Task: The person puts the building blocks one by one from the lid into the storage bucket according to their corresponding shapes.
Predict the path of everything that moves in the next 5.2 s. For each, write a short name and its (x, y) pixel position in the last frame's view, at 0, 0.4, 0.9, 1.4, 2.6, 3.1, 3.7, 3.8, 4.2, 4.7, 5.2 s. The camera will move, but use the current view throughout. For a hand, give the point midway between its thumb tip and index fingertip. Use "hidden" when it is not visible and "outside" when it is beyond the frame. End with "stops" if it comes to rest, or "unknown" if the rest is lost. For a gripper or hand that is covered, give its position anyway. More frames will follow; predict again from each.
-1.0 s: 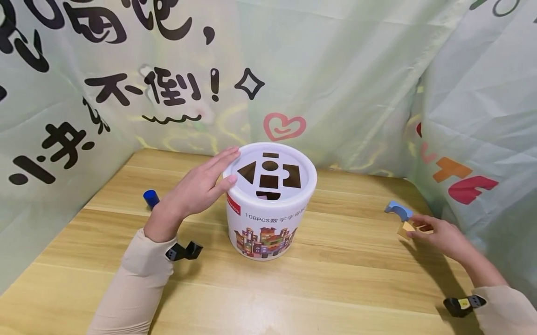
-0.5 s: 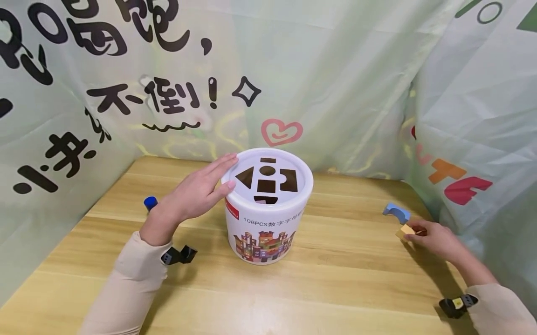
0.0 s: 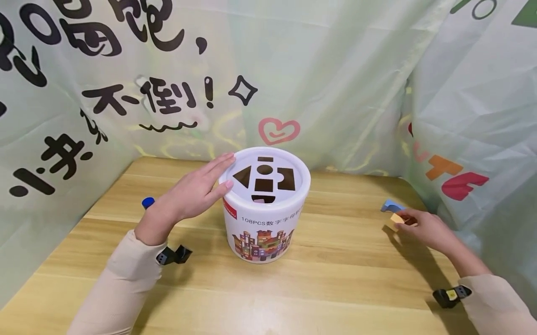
yellow cube block: (397, 220) (384, 208) (361, 192) (331, 176) (264, 179) hidden hidden hidden hidden hidden hidden
right hand: (401, 223) (389, 209) (364, 194) (339, 177) (268, 180) (273, 178) (320, 174) (328, 175) (360, 178) (386, 191) (398, 200)

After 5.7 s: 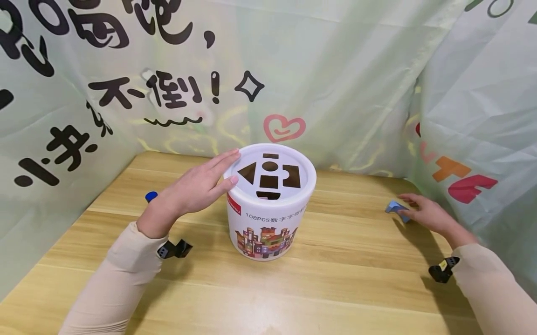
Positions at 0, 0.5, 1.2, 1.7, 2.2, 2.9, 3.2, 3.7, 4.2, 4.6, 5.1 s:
light blue arch block: (398, 210) (398, 211) (396, 219) (388, 211) (374, 198) (353, 177) (334, 170) (301, 166) (292, 171) hidden hidden
right hand: (403, 204) (403, 207) (399, 213) (392, 205) (379, 191) (356, 168) (337, 160) (307, 158) (301, 162) (300, 161) (306, 163)

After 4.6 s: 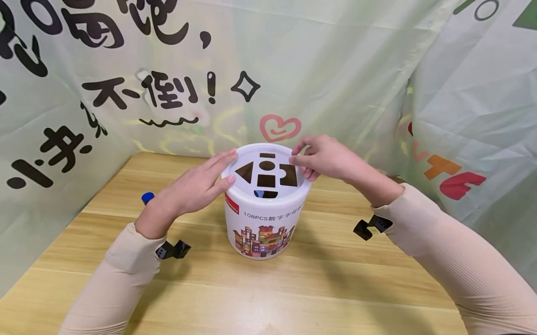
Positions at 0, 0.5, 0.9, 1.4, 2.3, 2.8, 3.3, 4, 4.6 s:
dark blue cylinder block: (148, 197) (148, 197) (148, 197) (148, 197) (148, 197) (148, 197) (148, 197) (154, 202) (161, 197)
right hand: (296, 160) (303, 162) (298, 170) (297, 175) stops

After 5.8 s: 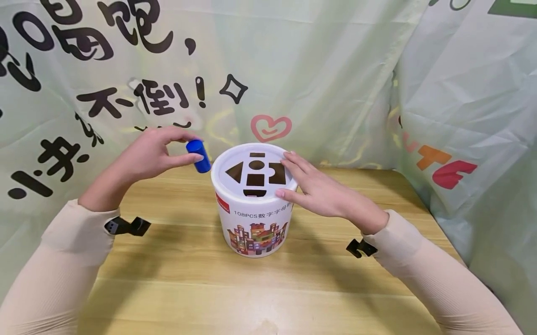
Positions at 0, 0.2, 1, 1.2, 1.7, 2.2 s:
dark blue cylinder block: (199, 156) (215, 150) (254, 152) (256, 154) (256, 193) hidden
left hand: (203, 151) (219, 144) (262, 146) (265, 151) (264, 153) unknown

